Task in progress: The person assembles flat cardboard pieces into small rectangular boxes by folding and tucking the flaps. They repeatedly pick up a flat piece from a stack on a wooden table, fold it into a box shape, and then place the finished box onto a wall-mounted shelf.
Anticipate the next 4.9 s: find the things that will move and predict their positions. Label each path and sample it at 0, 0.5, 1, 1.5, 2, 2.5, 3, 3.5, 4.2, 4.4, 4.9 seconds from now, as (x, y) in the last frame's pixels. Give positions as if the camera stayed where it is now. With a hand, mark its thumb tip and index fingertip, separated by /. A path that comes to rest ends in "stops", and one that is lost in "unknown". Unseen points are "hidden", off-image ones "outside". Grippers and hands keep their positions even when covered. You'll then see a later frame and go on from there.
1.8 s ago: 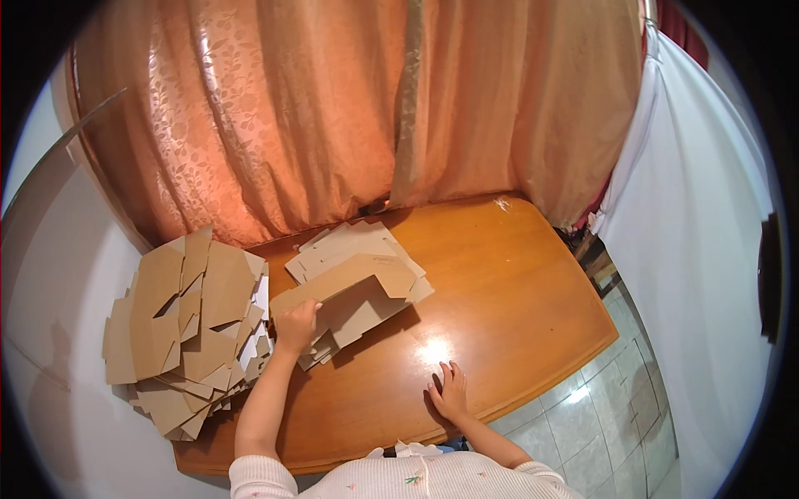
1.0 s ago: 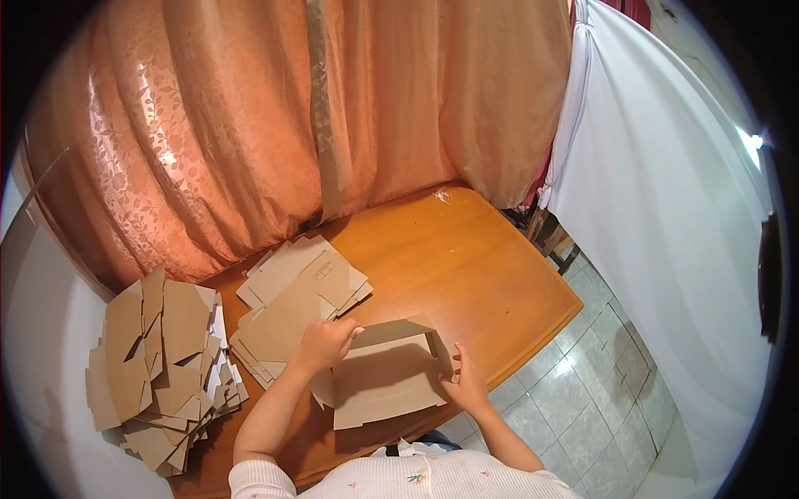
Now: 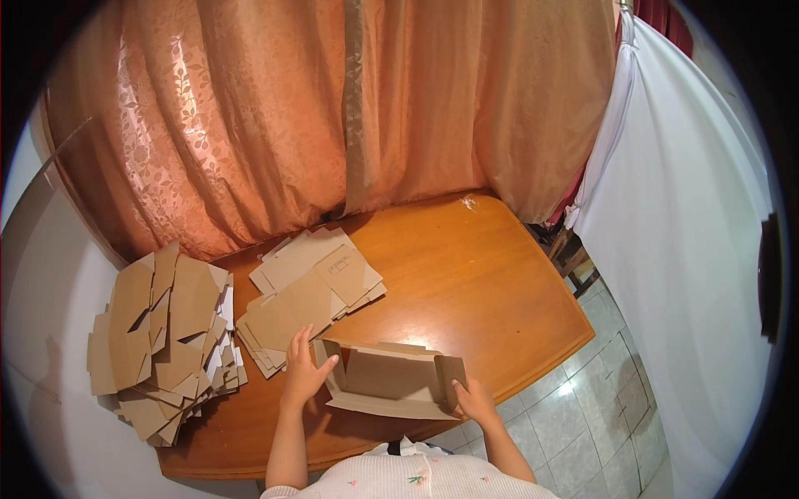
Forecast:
brown folding cardboard box: (391, 379) (399, 376) (405, 392) (403, 399) (403, 394) (403, 388) (403, 390) (400, 391) (402, 390) (401, 385) (403, 391)
left hand: (333, 358)/(310, 327) (330, 358)/(327, 347) (330, 366)/(336, 372) (332, 355)/(340, 358) (350, 372)/(342, 346) (332, 366)/(350, 356) (371, 356)/(368, 346) (375, 346)/(363, 346) (375, 353)/(373, 350) stops
right hand: (455, 381)/(454, 375) (469, 377)/(469, 368) (479, 390)/(474, 380) (471, 397)/(470, 386) (472, 389)/(480, 368) (468, 383)/(471, 368) (466, 385)/(468, 370) (466, 389)/(468, 374) (463, 382)/(472, 360) (466, 380)/(483, 354) (363, 378)/(362, 383)

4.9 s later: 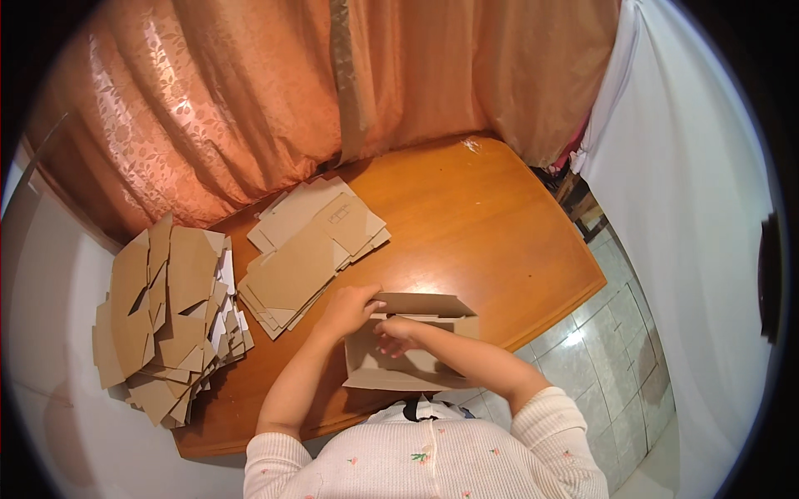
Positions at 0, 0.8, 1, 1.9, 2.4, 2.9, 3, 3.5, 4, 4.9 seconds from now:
brown folding cardboard box: (415, 342) (422, 331) (426, 328) (409, 324) (413, 326) stops
left hand: (381, 303)/(377, 296) (390, 297)/(384, 292) (395, 298)/(388, 291) (354, 336)/(357, 314) (353, 345)/(333, 312) (368, 340)/(335, 302) (367, 332)/(336, 299) (379, 341)/(382, 329) (392, 346)/(388, 327) (407, 345)/(398, 334)
right hand: (372, 331)/(372, 336) (385, 317)/(383, 320) (394, 323)/(396, 316) (463, 316)/(471, 288) (487, 318)/(489, 297) (476, 333)/(493, 298) (477, 328)/(491, 296) (476, 324)/(497, 302) (463, 339)/(464, 321) (460, 338)/(455, 322)

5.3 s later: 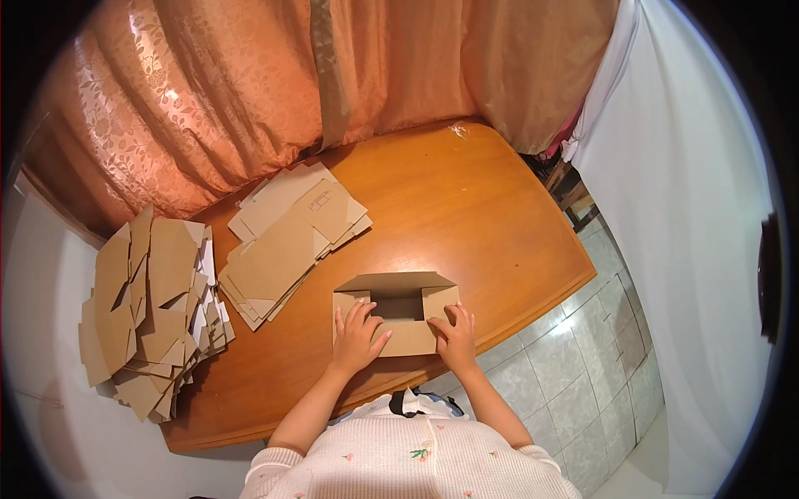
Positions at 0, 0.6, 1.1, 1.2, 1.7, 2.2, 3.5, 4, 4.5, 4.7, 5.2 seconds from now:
left hand: (389, 335)/(380, 324) (385, 333)/(378, 318) (353, 291)/(355, 282) (357, 298)/(357, 290) (367, 315)/(343, 283) (343, 290)/(341, 287) (341, 363)/(339, 343) (338, 364)/(337, 346) (388, 361)/(394, 335) (423, 362)/(438, 342) (422, 369)/(438, 346)
right hand: (440, 331)/(430, 320) (435, 331)/(437, 310) (443, 295)/(447, 274) (438, 301)/(443, 282) (432, 310)/(450, 282) (461, 292)/(457, 294) (364, 365)/(351, 346) (361, 368)/(345, 347) (471, 339)/(478, 316) (460, 356)/(466, 334) (451, 362)/(459, 339)

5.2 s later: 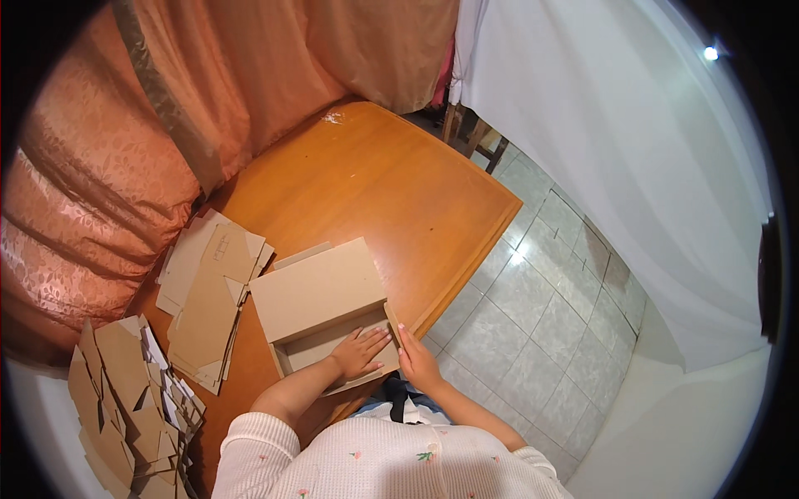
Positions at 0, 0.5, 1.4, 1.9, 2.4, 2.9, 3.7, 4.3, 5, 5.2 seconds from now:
brown folding cardboard box: (327, 318) (330, 304) (333, 313) (337, 317) (340, 314) (341, 310) (333, 308) (315, 343) (248, 480) outside
left hand: (381, 364)/(387, 337) (383, 345)/(386, 326) (264, 296)/(243, 281) (300, 355)/(291, 343) (308, 356)/(300, 345) (319, 359)/(311, 343) (302, 341)/(286, 328) (316, 374)/(294, 362) outside outside
right hand: (402, 351)/(400, 326) (389, 349)/(385, 332) (382, 330)/(406, 296) (378, 335)/(394, 288) (383, 332)/(393, 301) (355, 353)/(348, 328) (369, 296)/(389, 272) (360, 377)/(353, 337) (325, 463)/(273, 428) outside

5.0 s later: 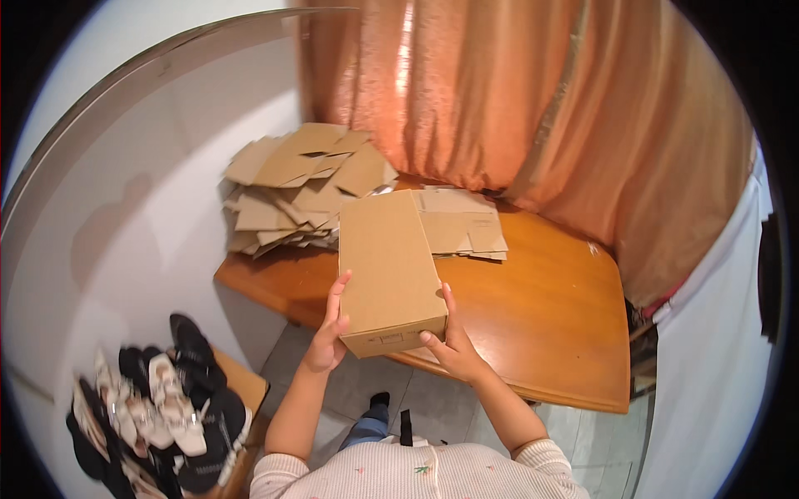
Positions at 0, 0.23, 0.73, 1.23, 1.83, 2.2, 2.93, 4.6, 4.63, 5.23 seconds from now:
brown folding cardboard box: (390, 272) (304, 339) hidden hidden hidden hidden hidden hidden hidden hidden
left hand: (349, 319)/(348, 273) (335, 445)/(273, 362) unknown
right hand: (417, 338)/(443, 284) (382, 394)/(386, 341) outside unknown

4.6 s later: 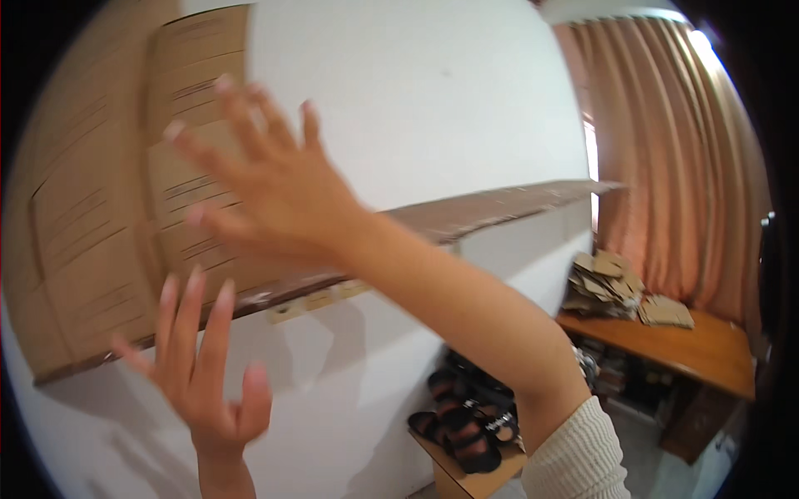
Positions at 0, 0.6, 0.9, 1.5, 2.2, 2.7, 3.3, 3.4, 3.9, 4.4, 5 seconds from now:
left hand: (244, 362)/(223, 295) (574, 443)/(573, 427) (635, 445)/(642, 431) (661, 362)/(664, 354) (651, 368)/(652, 360) (648, 350)/(646, 336) (652, 338)/(646, 330) (654, 336)/(651, 326) (656, 319)/(656, 320) (661, 303)/(660, 303) (673, 303)/(672, 304)
right hand: (200, 225)/(183, 134) (653, 437)/(662, 418) (680, 445)/(687, 434) (686, 372)/(690, 363) (669, 379)/(672, 372) unknown

